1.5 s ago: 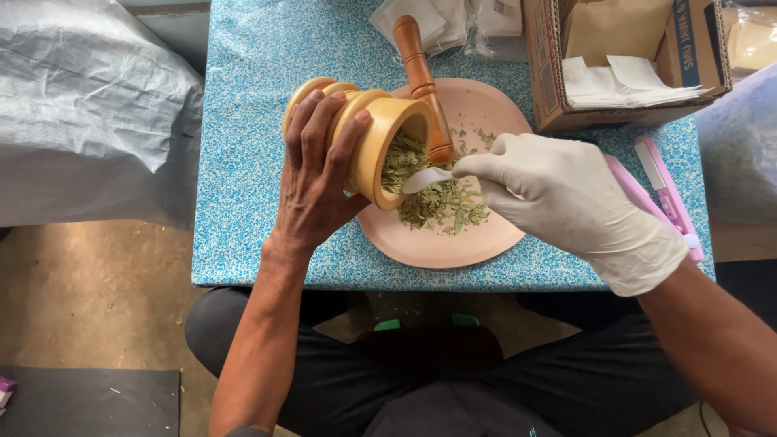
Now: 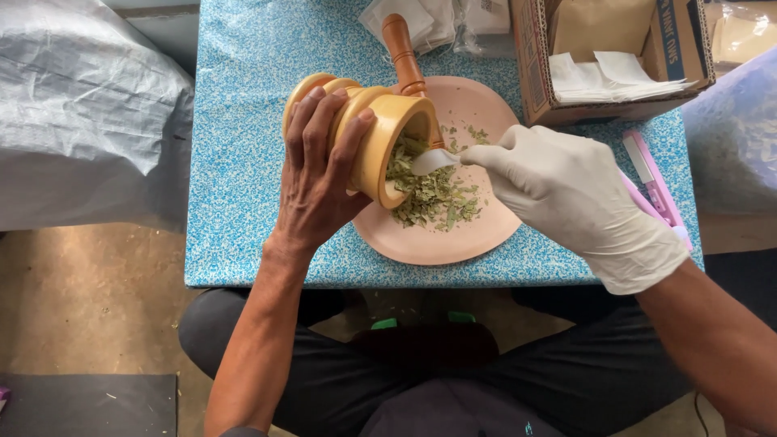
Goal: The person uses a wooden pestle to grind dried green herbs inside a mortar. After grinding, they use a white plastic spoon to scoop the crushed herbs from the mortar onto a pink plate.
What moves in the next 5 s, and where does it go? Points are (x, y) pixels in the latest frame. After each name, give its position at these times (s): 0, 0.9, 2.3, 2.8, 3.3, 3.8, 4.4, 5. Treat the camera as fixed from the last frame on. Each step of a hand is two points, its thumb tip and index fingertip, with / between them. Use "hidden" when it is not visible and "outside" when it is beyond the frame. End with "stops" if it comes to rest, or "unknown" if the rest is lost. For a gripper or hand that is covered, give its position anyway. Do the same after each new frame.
white plastic spoon: (436, 160) (430, 166) (434, 163) (435, 177) (438, 169) (413, 172) (425, 125) (410, 142)
left hand: (401, 171)/(366, 119) (415, 179)/(386, 128) (409, 177)/(383, 129) (407, 177)/(376, 128) (405, 174)/(374, 128) (403, 173)/(374, 128) (403, 165)/(365, 120) (405, 177)/(348, 113)
right hand: (505, 157)/(470, 156) (483, 167)/(460, 164) (489, 165)/(462, 159) (497, 173)/(469, 172) (499, 171)/(470, 166) (465, 166)/(442, 169) (498, 146)/(446, 124) (467, 156)/(441, 140)

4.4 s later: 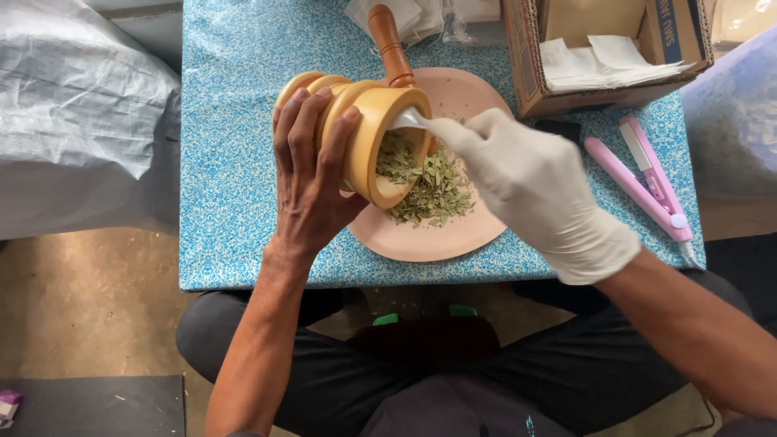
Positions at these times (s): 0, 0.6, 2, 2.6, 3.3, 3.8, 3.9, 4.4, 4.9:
white plastic spoon: (412, 119) (398, 136) (416, 151) (423, 159) (425, 151) (424, 168) (428, 171) (422, 176) (419, 135)
left hand: (393, 160)/(349, 116) (395, 173)/(331, 110) (391, 161)/(358, 122) stops
right hand: (487, 138)/(432, 118) (456, 149)/(429, 134) (491, 158)/(449, 148) (499, 163)/(458, 158) (496, 159)/(460, 149) (493, 171)/(455, 164) (499, 169)/(462, 165) (490, 175)/(454, 170) (496, 147)/(449, 135)

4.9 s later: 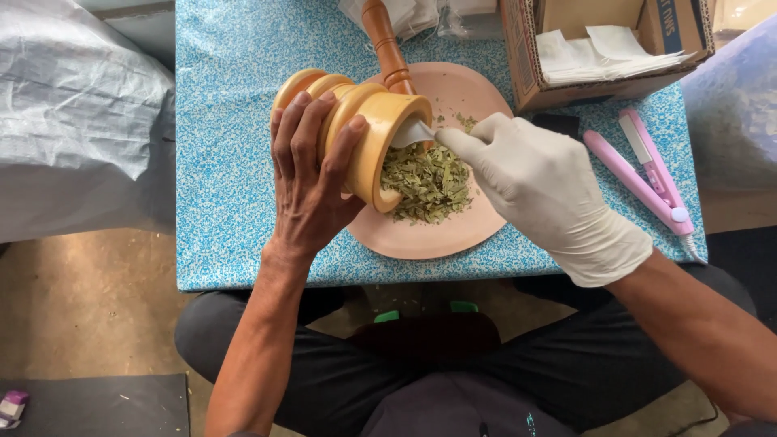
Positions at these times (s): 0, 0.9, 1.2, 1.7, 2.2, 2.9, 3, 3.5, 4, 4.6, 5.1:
white plastic spoon: (414, 132) (426, 164) (409, 171) (426, 149) (422, 125) (415, 136) (412, 123) (408, 140) (405, 156) (415, 159) (431, 161)
left hand: (392, 166)/(357, 124) (392, 161)/(360, 123) (392, 161)/(359, 123) (388, 161)/(356, 123) (390, 162)/(361, 127) (386, 156)/(357, 121) (381, 153)/(359, 121) stops
right hand: (492, 144)/(444, 132) (491, 169)/(461, 158) (479, 169)/(442, 166) (497, 148)/(461, 146) (496, 136)/(447, 120) (485, 147)/(436, 127) (479, 141)/(431, 118) (436, 148)/(388, 132) (477, 152)/(429, 150) (494, 160)/(447, 154) (505, 160)/(459, 155)

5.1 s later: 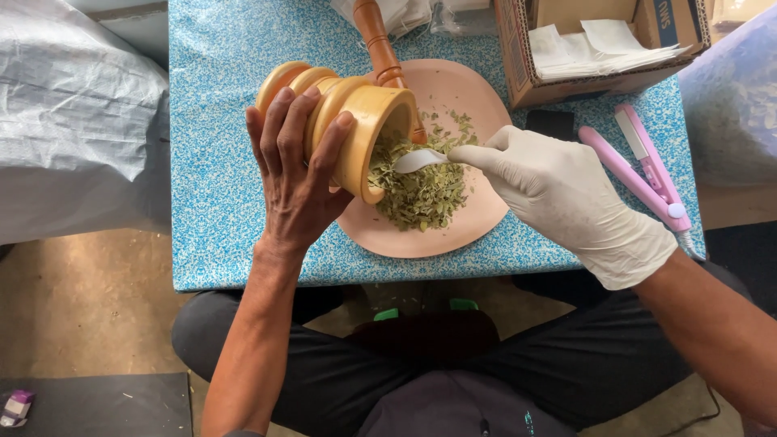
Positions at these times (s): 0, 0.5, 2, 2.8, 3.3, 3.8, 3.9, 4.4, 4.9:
yellow wooden mortar: (339, 130) (340, 127) (343, 120) (336, 117) (335, 123) (335, 121) (332, 120) (331, 117) (323, 116)
white plastic spoon: (422, 159) (420, 146) (419, 151) (357, 96) (369, 134) (374, 145) (382, 147) (392, 123) (401, 144)
left hand: (370, 151)/(342, 119) (374, 153)/(344, 116) (374, 146)/(344, 111) (377, 149)/(299, 98) (381, 165)/(319, 111) (365, 154)/(327, 111) (365, 150)/(324, 109) stops
right hand: (498, 157)/(450, 152) (496, 149)/(455, 140) (505, 156)/(456, 147) (437, 107)/(388, 87) (436, 129)/(400, 121) (453, 149)/(397, 137) (481, 154)/(411, 143) (484, 137)/(425, 119) (497, 149)/(436, 145)

